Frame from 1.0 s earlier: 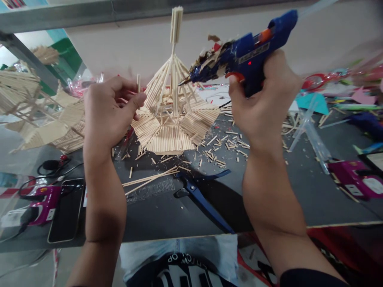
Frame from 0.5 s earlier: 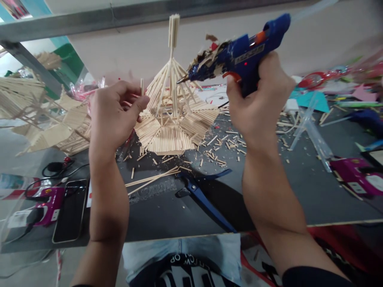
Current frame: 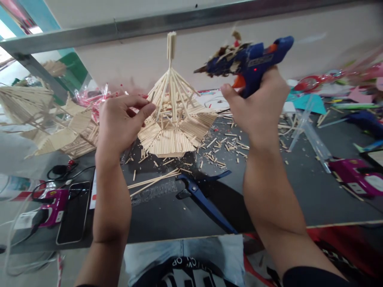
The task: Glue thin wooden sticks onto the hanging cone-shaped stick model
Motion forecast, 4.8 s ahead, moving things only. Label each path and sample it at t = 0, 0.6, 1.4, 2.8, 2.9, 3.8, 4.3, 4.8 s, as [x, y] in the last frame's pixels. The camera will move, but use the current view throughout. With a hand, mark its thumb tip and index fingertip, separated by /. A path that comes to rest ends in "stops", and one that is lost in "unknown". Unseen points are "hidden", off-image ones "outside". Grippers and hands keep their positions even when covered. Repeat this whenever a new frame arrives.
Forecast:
blue hot glue gun: [251, 61] [245, 130] hidden hidden hidden [242, 131] stops
short thin wooden stick: hidden hidden [182, 111] [176, 106] [177, 105] [176, 105] [176, 105] [173, 107]
left hand: [153, 109]/[153, 109] [160, 112]/[159, 112] [176, 117]/[176, 112] [170, 115]/[172, 114] stops
right hand: [225, 89]/[238, 82] [230, 116]/[251, 119] [181, 128]/[180, 97] [179, 126]/[175, 94] [179, 123]/[174, 93] [180, 122]/[172, 95] [179, 123]/[173, 92] [177, 122]/[172, 106]

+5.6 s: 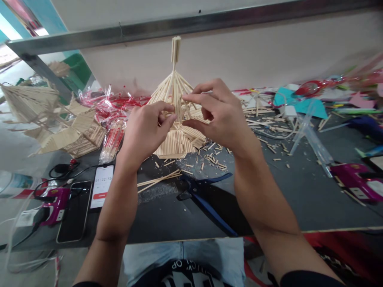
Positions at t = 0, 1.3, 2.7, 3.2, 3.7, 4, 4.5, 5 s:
left hand: [172, 118]/[174, 115] [173, 115]/[173, 127] [177, 112]/[173, 111] [178, 123]/[173, 109] stops
right hand: [183, 124]/[180, 101] [180, 121]/[176, 100] [179, 99]/[183, 93] [181, 100]/[186, 95] [181, 99]/[184, 93] [180, 99]/[183, 92] [181, 97]/[185, 88] [181, 98]/[190, 96]

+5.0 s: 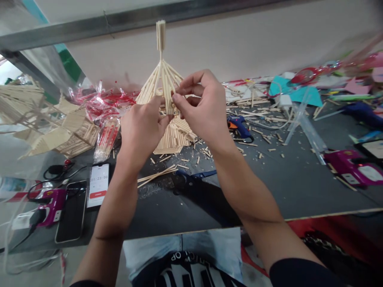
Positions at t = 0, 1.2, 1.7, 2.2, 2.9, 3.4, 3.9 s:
left hand: [166, 118]/[164, 105] [151, 143]/[147, 134] [164, 169]/[160, 169] [167, 170]/[163, 170] [174, 177]/[170, 177] [176, 179]/[172, 179] [182, 175]/[178, 172]
right hand: [169, 92]/[179, 89] [231, 130]/[231, 125] [217, 136]/[211, 135] [206, 141]/[202, 142] [204, 142]/[201, 144] [207, 141]/[203, 143] [205, 145]/[204, 145]

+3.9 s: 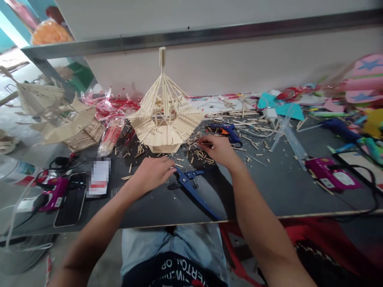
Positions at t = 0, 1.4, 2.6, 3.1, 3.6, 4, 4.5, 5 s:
thin wooden stick: [204, 143] [197, 156] [171, 108] [170, 107] [171, 108] [170, 109] [170, 105] [171, 104]
left hand: [177, 169]/[174, 168] [184, 161]/[185, 167] [174, 119]/[178, 125] [173, 120]/[176, 126] [174, 121]/[178, 125] [172, 117]/[176, 120] stops
right hand: [199, 146]/[198, 146] [192, 162]/[192, 158] [172, 96]/[178, 93] [166, 101]/[171, 95] [165, 99]/[172, 96] [163, 99]/[172, 97] [164, 97]/[173, 96] [166, 97]/[173, 94]

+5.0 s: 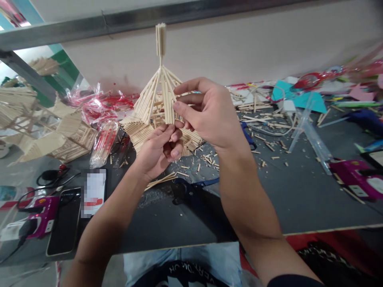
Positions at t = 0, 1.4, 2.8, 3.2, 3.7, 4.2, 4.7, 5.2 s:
thin wooden stick: [174, 110] [174, 109] [181, 169] [183, 169] [181, 168] [181, 166] [182, 165] [180, 170]
left hand: [175, 125]/[180, 129] [174, 125]/[177, 129] [179, 174]/[183, 176] [180, 172]/[183, 170] [179, 172]/[182, 166] [179, 171]/[181, 165] [179, 173]/[181, 166] [178, 170]/[181, 165]
right hand: [167, 102]/[175, 96] [166, 99]/[177, 94] [182, 171]/[183, 172] stops

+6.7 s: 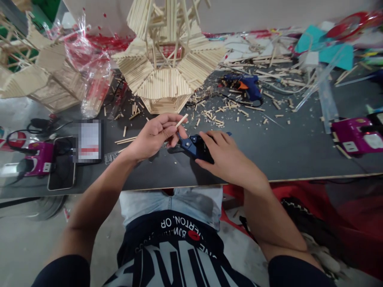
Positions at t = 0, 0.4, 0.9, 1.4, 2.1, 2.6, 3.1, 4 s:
blue-handled cutters: [200, 150] [205, 138] [191, 137] [192, 137] [190, 137] [190, 137] [188, 135] [185, 132]
left hand: [182, 128]/[185, 123] [173, 122]/[178, 126] [169, 127]/[175, 131] [173, 129]/[174, 138] [173, 129]/[175, 135] [171, 130]/[176, 133] [166, 131]/[176, 131] [162, 130]/[173, 125]
right hand: [197, 158]/[197, 134] [213, 149]/[209, 141] [201, 147]/[189, 143] [200, 151]/[189, 141] [198, 150]/[189, 141] [199, 150]/[188, 143] [194, 149]/[191, 161] [191, 147]/[190, 158]

